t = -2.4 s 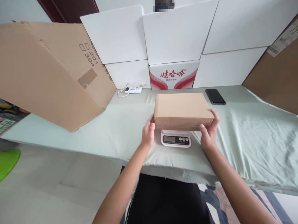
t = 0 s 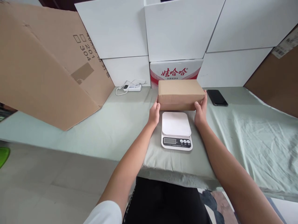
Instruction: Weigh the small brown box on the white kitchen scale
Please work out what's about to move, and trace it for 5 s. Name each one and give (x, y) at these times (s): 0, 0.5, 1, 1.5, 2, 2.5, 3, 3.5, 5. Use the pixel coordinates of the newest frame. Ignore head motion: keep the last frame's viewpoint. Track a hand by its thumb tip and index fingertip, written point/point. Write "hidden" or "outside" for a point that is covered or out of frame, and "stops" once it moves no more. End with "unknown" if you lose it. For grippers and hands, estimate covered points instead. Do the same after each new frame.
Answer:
small brown cardboard box: (180, 95) (187, 112) (183, 113) (183, 88) (177, 95) stops
left hand: (159, 101)/(161, 97) (154, 129)/(159, 117) (152, 127)/(151, 114) (154, 103)/(157, 92) (159, 101)/(161, 96) (159, 100)/(159, 95) (134, 95)/(135, 92) (153, 101)/(157, 99) (154, 129)/(154, 114)
right hand: (194, 103)/(202, 89) (201, 135)/(218, 113) (206, 131)/(215, 113) (202, 105)/(212, 84) (190, 102)/(197, 91) (193, 100)/(197, 91) (210, 101)/(218, 92) (191, 103)/(197, 91) (200, 130)/(217, 112)

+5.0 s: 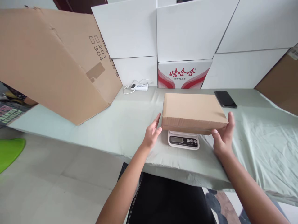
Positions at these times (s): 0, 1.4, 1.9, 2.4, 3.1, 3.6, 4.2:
small brown cardboard box: (194, 113) (187, 97) (187, 96) (187, 96) (187, 96) (187, 96) (194, 109)
left hand: (162, 126)/(162, 113) (168, 101)/(168, 96) (154, 96)/(150, 91) (155, 97)/(153, 93) (164, 100)/(162, 96) (169, 102)/(169, 97) (162, 126)/(165, 114)
right hand: (208, 130)/(227, 112) (197, 102)/(206, 91) unknown

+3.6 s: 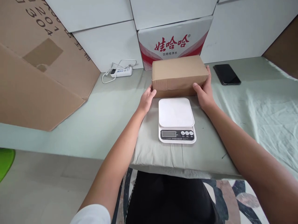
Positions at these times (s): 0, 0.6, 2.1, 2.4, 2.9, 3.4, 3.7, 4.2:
small brown cardboard box: (179, 77) (189, 93) (178, 76) (178, 76) (178, 78) (177, 77) (178, 71) (191, 92)
left hand: (157, 88)/(158, 81) (147, 123)/(152, 104) (153, 85)/(153, 78) (154, 86)/(155, 80) (151, 86)/(151, 81) (153, 88)/(155, 83) (151, 88)/(153, 79) (147, 121)/(151, 104)
right hand: (193, 84)/(204, 65) (208, 119)/(233, 87) (190, 85)/(203, 64) (190, 85)/(202, 65) (192, 85)/(203, 65) (186, 89)/(203, 67) (192, 91)/(208, 62) (208, 121)/(235, 91)

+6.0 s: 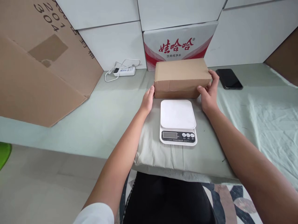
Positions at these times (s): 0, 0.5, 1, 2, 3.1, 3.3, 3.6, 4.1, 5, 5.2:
small brown cardboard box: (182, 78) (182, 80) (182, 80) (202, 95) (195, 95) (202, 61) (183, 76) (182, 79) (182, 79) (183, 76)
left hand: (153, 83)/(160, 82) (138, 81)/(143, 77) (151, 84)/(156, 81) (153, 129)/(155, 100) (151, 123)/(152, 99) (151, 95)/(152, 78) (158, 85)/(158, 78) (159, 88)/(159, 81) (154, 88)/(159, 83) (153, 87)/(157, 80)

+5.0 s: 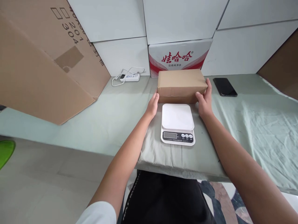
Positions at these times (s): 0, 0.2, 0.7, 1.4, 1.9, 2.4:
small brown cardboard box: (182, 86) (183, 83) (191, 101) (187, 105) (192, 86) (179, 85)
left hand: (157, 93)/(162, 88) (156, 92)/(160, 86) (149, 123)/(155, 106) (153, 122)/(155, 108) (152, 107)/(155, 93) (156, 92)/(159, 88)
right hand: (194, 93)/(203, 78) (193, 95)/(209, 75) (208, 123)/(232, 98) (208, 123)/(224, 101) (215, 106)/(231, 80) (191, 93)/(201, 77)

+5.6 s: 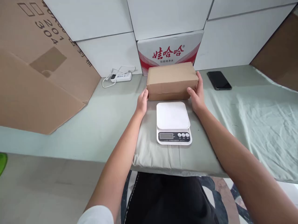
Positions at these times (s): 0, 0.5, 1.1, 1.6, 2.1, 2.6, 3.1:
small brown cardboard box: (171, 82) (173, 82) (172, 81) (185, 99) (184, 102) (185, 69) (174, 82)
left hand: (146, 87)/(151, 85) (139, 86)/(142, 84) (150, 89)/(153, 87) (147, 126)/(152, 109) (149, 126)/(149, 107) (146, 92)/(149, 80) (152, 88)/(154, 85)
right hand: (187, 90)/(194, 71) (191, 87)/(199, 70) (186, 89)/(192, 71) (201, 124)/(224, 94) (204, 120)/(222, 96) (206, 89)/(224, 57) (189, 87)/(197, 71)

